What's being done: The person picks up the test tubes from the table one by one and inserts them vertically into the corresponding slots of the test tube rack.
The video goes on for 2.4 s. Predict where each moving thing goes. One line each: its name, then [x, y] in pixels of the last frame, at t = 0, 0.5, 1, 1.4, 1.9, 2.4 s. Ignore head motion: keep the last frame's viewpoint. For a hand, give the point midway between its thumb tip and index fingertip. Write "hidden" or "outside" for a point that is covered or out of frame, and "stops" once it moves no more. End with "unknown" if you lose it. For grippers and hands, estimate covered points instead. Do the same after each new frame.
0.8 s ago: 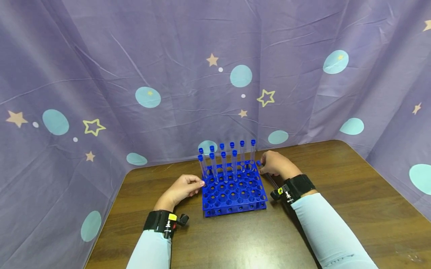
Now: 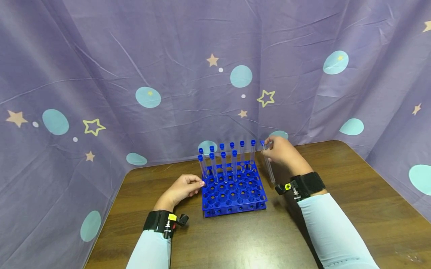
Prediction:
clear test tube with blue cap: [268, 163] [267, 146] [256, 145] [247, 154] [243, 160] [244, 163]
right hand: [259, 149] [261, 133] [253, 134] [244, 143] [239, 150] [239, 157]

